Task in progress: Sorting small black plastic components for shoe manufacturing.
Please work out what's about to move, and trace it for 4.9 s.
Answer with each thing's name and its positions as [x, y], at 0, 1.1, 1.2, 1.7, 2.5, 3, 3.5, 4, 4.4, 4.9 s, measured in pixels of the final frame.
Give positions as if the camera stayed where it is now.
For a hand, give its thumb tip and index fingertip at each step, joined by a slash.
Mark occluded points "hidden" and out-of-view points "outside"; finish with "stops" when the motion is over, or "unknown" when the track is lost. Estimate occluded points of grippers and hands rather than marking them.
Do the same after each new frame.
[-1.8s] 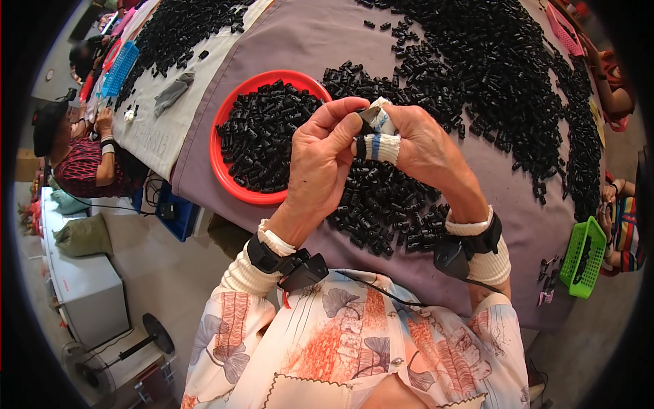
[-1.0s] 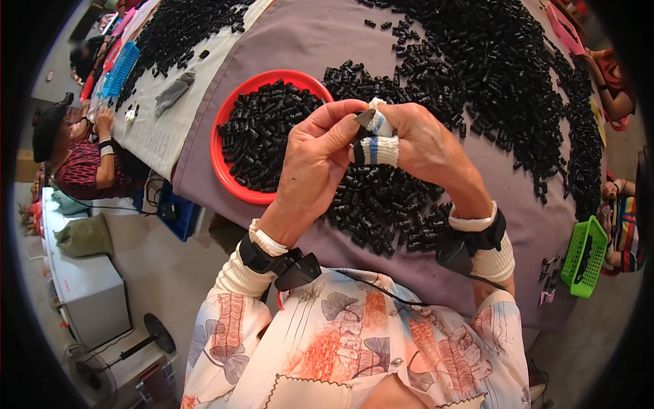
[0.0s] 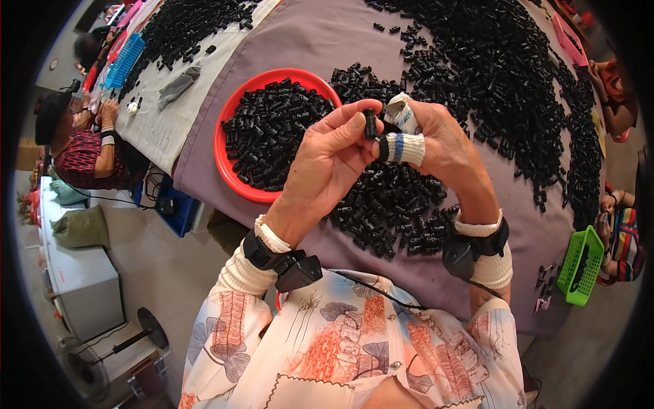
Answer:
small blade with wrapped grip: [396, 115] [396, 117] [393, 121] [384, 128] [434, 115] [435, 134] [431, 110] [427, 108] [425, 100] [412, 91]
small black plastic part: [370, 124] [368, 126] [370, 129] [371, 139] hidden hidden hidden hidden hidden hidden
small black plastic part: hidden hidden hidden hidden hidden hidden [397, 121] [388, 103] [388, 105] [378, 96]
left hand: [353, 112]/[373, 102] [349, 113]/[370, 102] [353, 114]/[374, 104] [359, 116]/[377, 107] [336, 152]/[335, 143] [385, 172]/[379, 164] [390, 125]/[392, 104] [381, 107]/[387, 87] [380, 92]/[392, 82] [361, 91]/[379, 74]
right hand: [375, 147]/[386, 137] [373, 149]/[388, 130] [371, 151]/[386, 134] [369, 154]/[386, 137] [423, 127]/[421, 131] [421, 149]/[427, 149] [413, 128]/[407, 112] [394, 128]/[402, 103] [390, 122]/[402, 98] [378, 119]/[394, 100]

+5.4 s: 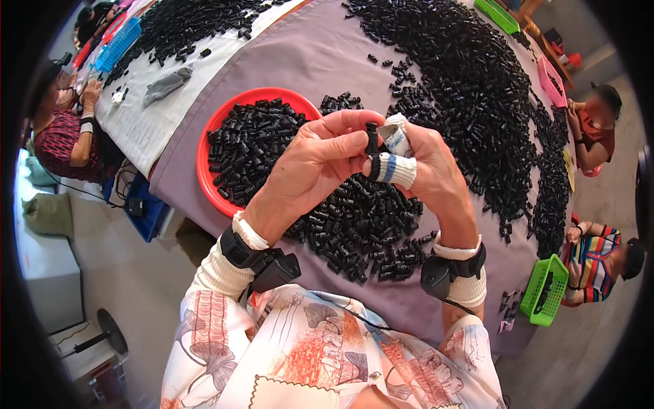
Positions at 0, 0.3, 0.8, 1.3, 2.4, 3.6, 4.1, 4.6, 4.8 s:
small blade with wrapped grip: [391, 136] [389, 137] [386, 142] [385, 134] [380, 145] [365, 155] [406, 152] [408, 159] [400, 153]
small black plastic part: [372, 138] [373, 142] [372, 148] [365, 138] [333, 154] [353, 163] hidden hidden hidden
small black plastic part: hidden hidden hidden hidden hidden hidden hidden [368, 195] [358, 160]
left hand: [355, 133]/[376, 116] [357, 132]/[378, 121] [359, 134]/[376, 126] [354, 125]/[371, 118] [318, 140]/[337, 137] [347, 145]/[358, 138] [358, 210]/[359, 198] [364, 194]/[363, 187] [350, 152]/[357, 143]
right hand: [362, 167]/[378, 151] [361, 171]/[374, 154] [359, 169]/[376, 161] [354, 161]/[367, 156] [371, 159]/[371, 159] [351, 182]/[367, 168] [402, 168]/[388, 155] [397, 176]/[394, 167] [382, 175]/[384, 160]

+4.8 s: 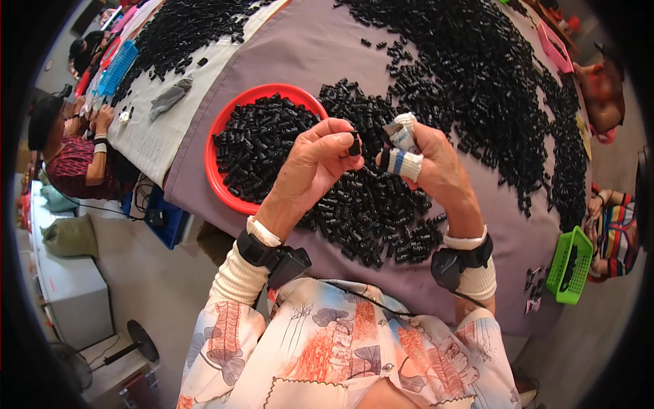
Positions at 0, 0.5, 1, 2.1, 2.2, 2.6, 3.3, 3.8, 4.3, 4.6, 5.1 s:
small blade with wrapped grip: [396, 132] [383, 114] [389, 109] [395, 108] [396, 108] [395, 109] [387, 119] [392, 114] [389, 116] [382, 118] [379, 122]
small black plastic part: [355, 144] [357, 120] [358, 117] [364, 115] [365, 115] [364, 115] [367, 123] [364, 120] [364, 124] [364, 125] [364, 130]
left hand: [345, 137]/[351, 128] [338, 110]/[355, 97] [338, 109]/[352, 93] [347, 105]/[367, 93] [347, 104]/[368, 93] [347, 105]/[367, 97] [349, 107]/[369, 104] [355, 114]/[368, 101] [349, 113]/[367, 102] stops
right hand: [380, 156]/[382, 141] [358, 144]/[376, 137] [361, 143]/[372, 123] [377, 125]/[375, 124] [377, 123]/[377, 123] [374, 124]/[375, 123] [362, 144]/[378, 140] [366, 142]/[379, 132] [365, 143]/[379, 134] [361, 148]/[381, 143] [357, 155]/[373, 143]

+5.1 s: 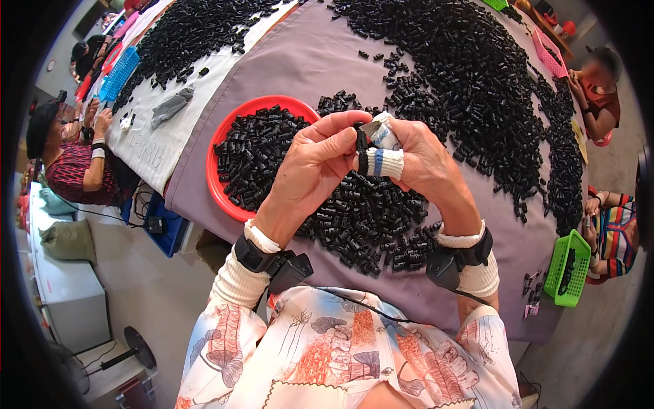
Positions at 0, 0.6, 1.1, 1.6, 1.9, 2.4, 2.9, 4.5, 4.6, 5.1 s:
small blade with wrapped grip: [375, 131] [373, 139] [375, 134] [371, 141] [356, 133] [363, 142] [364, 139] [457, 183] [457, 183] [448, 181]
small black plastic part: [361, 139] [363, 147] [362, 148] [360, 150] [346, 142] [354, 152] [355, 148] hidden hidden hidden
handful of black plastic parts: hidden hidden hidden hidden [407, 253] [407, 253] [407, 253] [424, 223] [423, 221] [402, 187]
right hand: [355, 163]/[370, 152] [355, 166]/[372, 160] [354, 169]/[374, 157] [351, 171]/[368, 161] [344, 161]/[362, 157] [348, 170]/[366, 164] [350, 165]/[367, 168] [450, 190]/[450, 198] [449, 191]/[450, 198] [439, 190]/[437, 195]

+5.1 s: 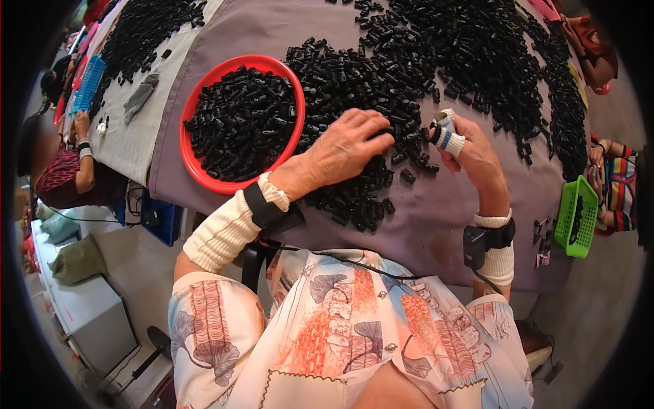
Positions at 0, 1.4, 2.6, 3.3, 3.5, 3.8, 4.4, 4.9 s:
small blade with wrapped grip: [442, 120] [353, 18] [346, 48] [340, 44] [347, 39] [342, 46] [342, 52] [347, 41]
small black plastic part: hidden [312, 31] [329, 60] [326, 57] [325, 51] [322, 58] [328, 64] [319, 52]
left hand: [373, 152]/[390, 140] [286, 26]/[313, 12] [305, 46]/[330, 37] [311, 42]/[328, 32] [301, 40]/[323, 27] [302, 45]/[324, 32] [311, 47]/[329, 37] [310, 54]/[323, 39]
right hand: [433, 130]/[432, 136] [315, 54]/[333, 38] [317, 90]/[334, 79] [314, 82]/[341, 78] [316, 81]/[339, 75] [315, 91]/[335, 80] [317, 91]/[349, 87] [326, 81]/[337, 72]

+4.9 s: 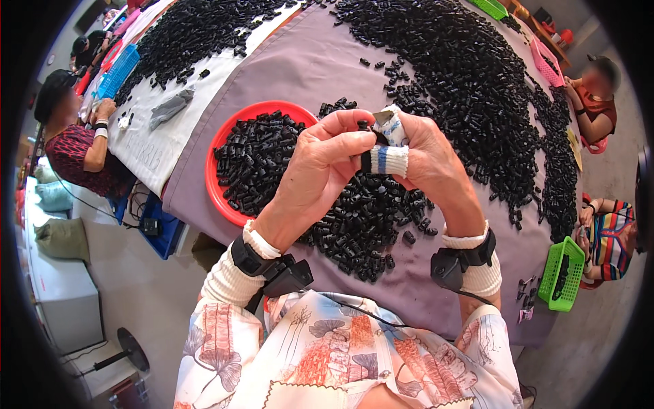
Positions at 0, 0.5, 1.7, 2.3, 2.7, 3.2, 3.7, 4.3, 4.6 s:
small blade with wrapped grip: [387, 122] [391, 124] [412, 145] [412, 151] [420, 155] [415, 155] [411, 146] [394, 146] [388, 147]
small black plastic part: [365, 128] [356, 144] hidden hidden hidden hidden hidden hidden hidden
small black plastic part: hidden hidden hidden [382, 169] [392, 165] [395, 164] [385, 152] [374, 152] [373, 153]
left hand: [358, 128]/[369, 116] [342, 133]/[354, 122] [386, 189]/[385, 176] [382, 175]/[385, 159] [383, 164]/[394, 146] [385, 155]/[395, 145] [375, 151]/[386, 133] [362, 147]/[377, 128] [362, 148]/[376, 130]
right hand: [366, 154]/[374, 145] [369, 150]/[378, 151] [405, 156]/[404, 163] [403, 163]/[404, 169] [400, 176]/[406, 168] [390, 182]/[398, 158] [386, 172]/[395, 152] [370, 178]/[385, 167] [367, 177]/[382, 168]

